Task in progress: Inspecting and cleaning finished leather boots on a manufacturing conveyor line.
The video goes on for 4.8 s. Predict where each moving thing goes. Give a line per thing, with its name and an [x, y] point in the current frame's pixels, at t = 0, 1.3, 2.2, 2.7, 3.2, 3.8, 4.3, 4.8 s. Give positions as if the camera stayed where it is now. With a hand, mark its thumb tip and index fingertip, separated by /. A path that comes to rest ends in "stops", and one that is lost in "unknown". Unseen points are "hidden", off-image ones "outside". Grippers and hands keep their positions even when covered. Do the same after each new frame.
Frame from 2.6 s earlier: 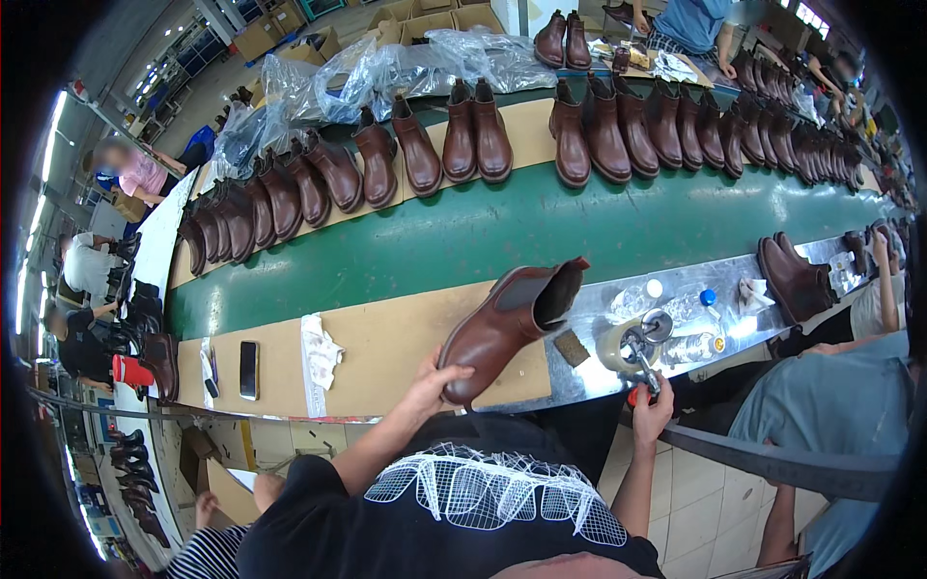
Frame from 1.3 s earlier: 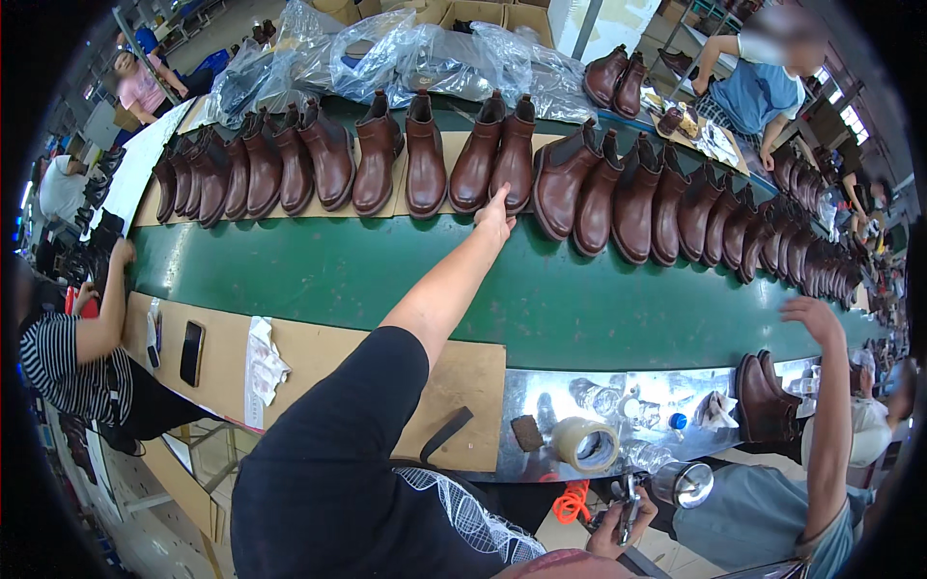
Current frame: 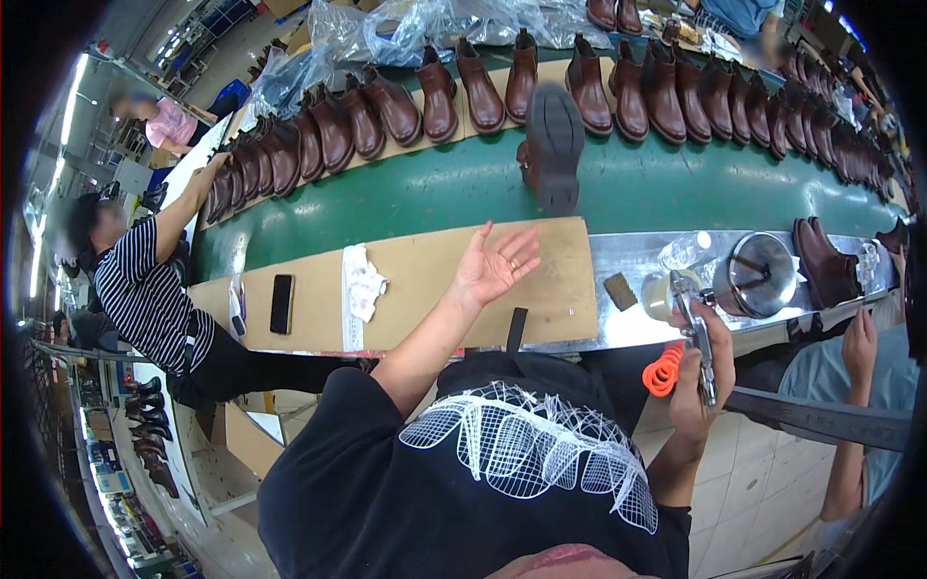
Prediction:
brown leather ankle boot: [550, 148] [568, 172] [570, 160] [554, 222] [551, 221] [546, 214] stops
metal spray gun with cup: [716, 301] [674, 274] [713, 299] [718, 275] [694, 300] [618, 318] [656, 305] [702, 293]
left hand: [490, 221]/[525, 227] [531, 170]/[539, 143] [545, 213]/[567, 197] [549, 299]/[522, 240] [551, 301]/[524, 251] [550, 295]/[524, 239] [537, 287]/[507, 223] [533, 288]/[517, 235]
right hand: [694, 347]/[701, 305] [662, 306]/[662, 284] [686, 342]/[693, 310] [693, 329]/[702, 291] [666, 347]/[680, 318] [597, 373]/[614, 337] [626, 357]/[644, 324] [673, 335]/[682, 314]

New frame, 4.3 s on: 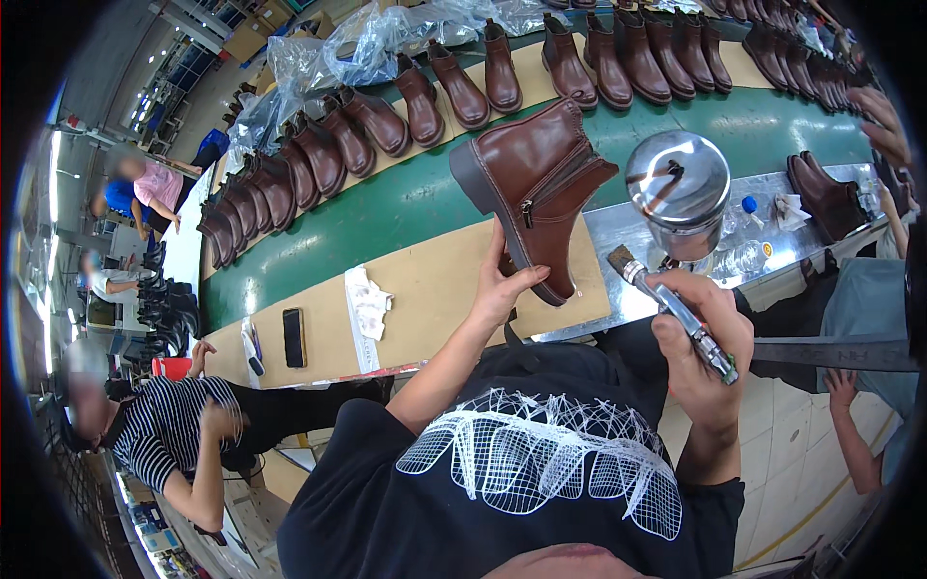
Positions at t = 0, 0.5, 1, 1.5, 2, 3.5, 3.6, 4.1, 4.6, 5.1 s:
brown leather ankle boot: [536, 191] [536, 195] [536, 192] [519, 229] [518, 233] [518, 245] [519, 244] [495, 231] [499, 226] [508, 212]
metal spray gun with cup: [671, 262] [714, 242] [649, 271] [705, 233] [683, 243] [691, 253] [703, 236] [678, 244] [650, 276] [691, 263]
left hand: [546, 272]/[504, 212] [542, 273]/[517, 223] [545, 268]/[521, 218] [476, 239]/[538, 239] [484, 253]/[538, 262] [480, 246]/[548, 264] [479, 249]/[541, 258] [443, 246]/[518, 229] [448, 243]/[523, 231] [473, 260]/[525, 242]
right hand: [650, 323]/[661, 285] [694, 291]/[699, 268] [629, 324]/[640, 290] [681, 293]/[691, 258] [661, 303]/[673, 269] [674, 308]/[684, 278] [688, 282]/[694, 253] [667, 298]/[670, 267] [634, 329]/[640, 298] [673, 316]/[676, 282]

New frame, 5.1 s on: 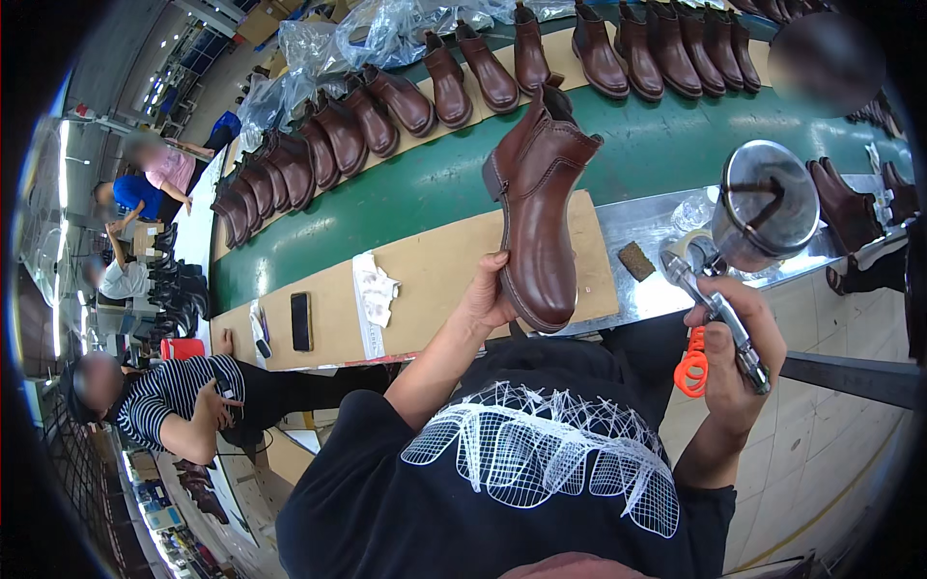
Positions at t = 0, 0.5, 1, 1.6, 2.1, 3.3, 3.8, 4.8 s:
brown leather ankle boot: [539, 203] [542, 201] [531, 184] [534, 170] [536, 182] [574, 71] stops
brown leather ankle boot: [530, 51] [530, 51] [530, 51] [530, 51] [530, 51] [532, 53] [528, 23] [538, 226]
metal spray gun with cup: [721, 266] [716, 251] [702, 256] [664, 269] [676, 257] [663, 229] [665, 236] [730, 279]
left hand: [499, 249]/[551, 235] [509, 253]/[544, 238] [536, 254]/[524, 211] [551, 258]/[507, 197] [524, 237]/[523, 219] [538, 82]/[541, 105] [530, 55]/[534, 62] [572, 315]/[546, 248]
right hand: [701, 318]/[704, 284] [700, 294]/[703, 270] [684, 306]/[691, 279] [638, 328]/[650, 292] [658, 308]/[661, 279] [657, 260]/[653, 248] [658, 268]/[654, 260] [709, 334]/[717, 298]

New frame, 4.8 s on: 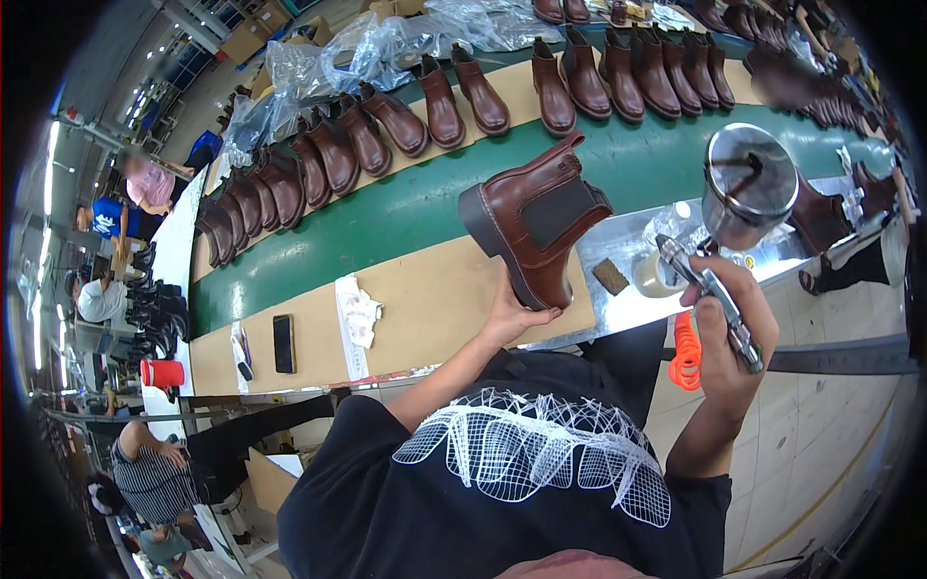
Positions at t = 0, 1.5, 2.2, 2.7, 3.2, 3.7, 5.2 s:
brown leather ankle boot: [536, 220] [500, 215] [499, 224] [501, 256] [503, 256] [502, 251] [493, 260]
metal spray gun with cup: [713, 248] [617, 299] [677, 269] [678, 269] [665, 279] [642, 296] [676, 269]
left hand: [558, 314]/[529, 253] [541, 311]/[502, 245] [532, 318]/[505, 259] [444, 277]/[510, 268] [445, 272]/[502, 281] [457, 275]/[495, 288] [421, 283]/[499, 281]
right hand: [701, 295]/[703, 266] [600, 355]/[610, 322] [657, 313]/[663, 288] [663, 313]/[667, 287] [645, 320]/[655, 294] [620, 340]/[630, 313] [667, 307]/[667, 284]

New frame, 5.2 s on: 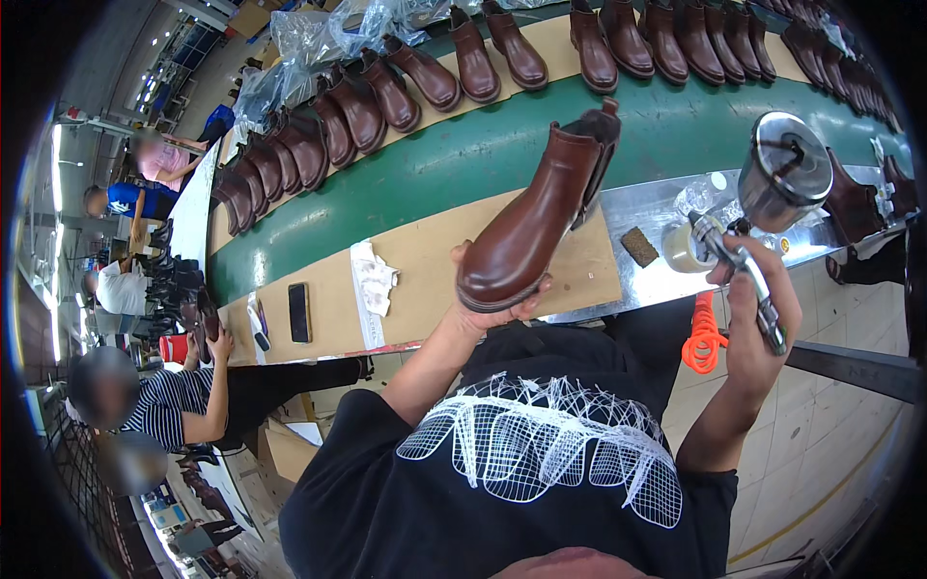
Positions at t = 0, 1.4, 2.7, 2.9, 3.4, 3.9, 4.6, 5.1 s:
brown leather ankle boot: [540, 214] [521, 175] [564, 55] stops
brown leather ankle boot: [516, 48] [516, 48] [508, 44] [513, 45] [501, 36] [446, 80] [511, 215] [500, 212]
metal spray gun with cup: [743, 229] [663, 271] [655, 215] [656, 215] [657, 225] [690, 266] [702, 245] [666, 285]
left hand: [458, 243]/[544, 242] [538, 271]/[515, 218] [514, 77]/[527, 93] [522, 77]/[527, 100] [522, 62]/[530, 72] [422, 120]/[499, 90] [542, 289]/[510, 233] [540, 283]/[505, 230]
right hand: [733, 271]/[733, 246] [643, 334]/[652, 295] [650, 250]/[645, 233] [649, 250]/[644, 232] [654, 261]/[646, 243] [678, 311]/[672, 287] [679, 307]/[691, 264] [648, 335]/[657, 300]

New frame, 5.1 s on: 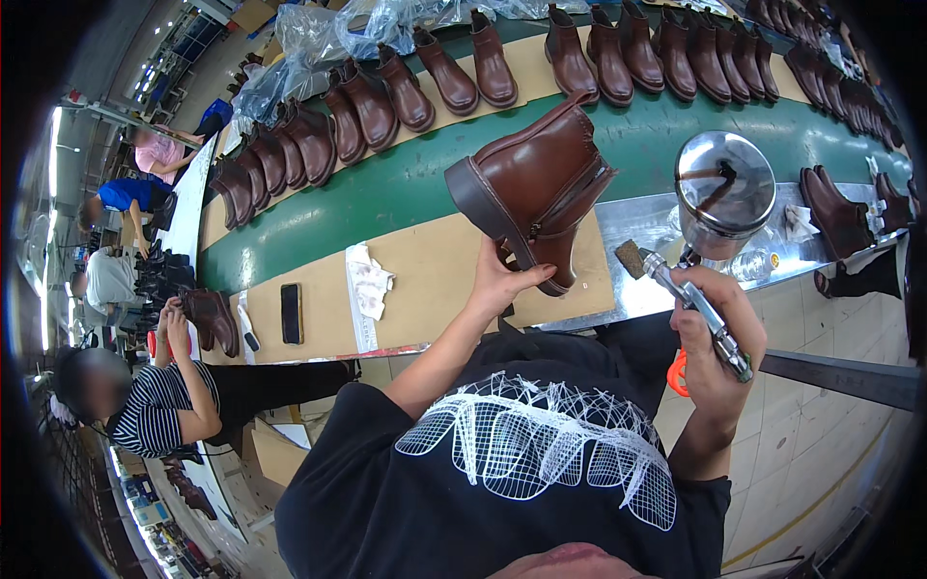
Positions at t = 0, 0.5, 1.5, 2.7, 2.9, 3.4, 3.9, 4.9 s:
brown leather ankle boot: [535, 188] [528, 185] [530, 193] [513, 233] [511, 230] [507, 229] [507, 236] [499, 244]
metal spray gun with cup: [695, 261] [656, 271] [673, 266] [672, 270] [658, 286] [642, 302] [663, 295] [658, 259]
left hand: [550, 271]/[513, 218] [551, 268]/[513, 217] [534, 261]/[507, 210] [484, 242]/[552, 265] [482, 239]/[554, 264] [472, 233]/[550, 263] [470, 230]/[546, 271] [471, 248]/[534, 270]
right hand: [681, 306]/[685, 276] [632, 327]/[646, 295] [647, 314]/[658, 285] [648, 322]/[663, 289] [633, 339]/[648, 305] [619, 355]/[633, 322] [641, 341]/[653, 314] [633, 320]/[646, 282]

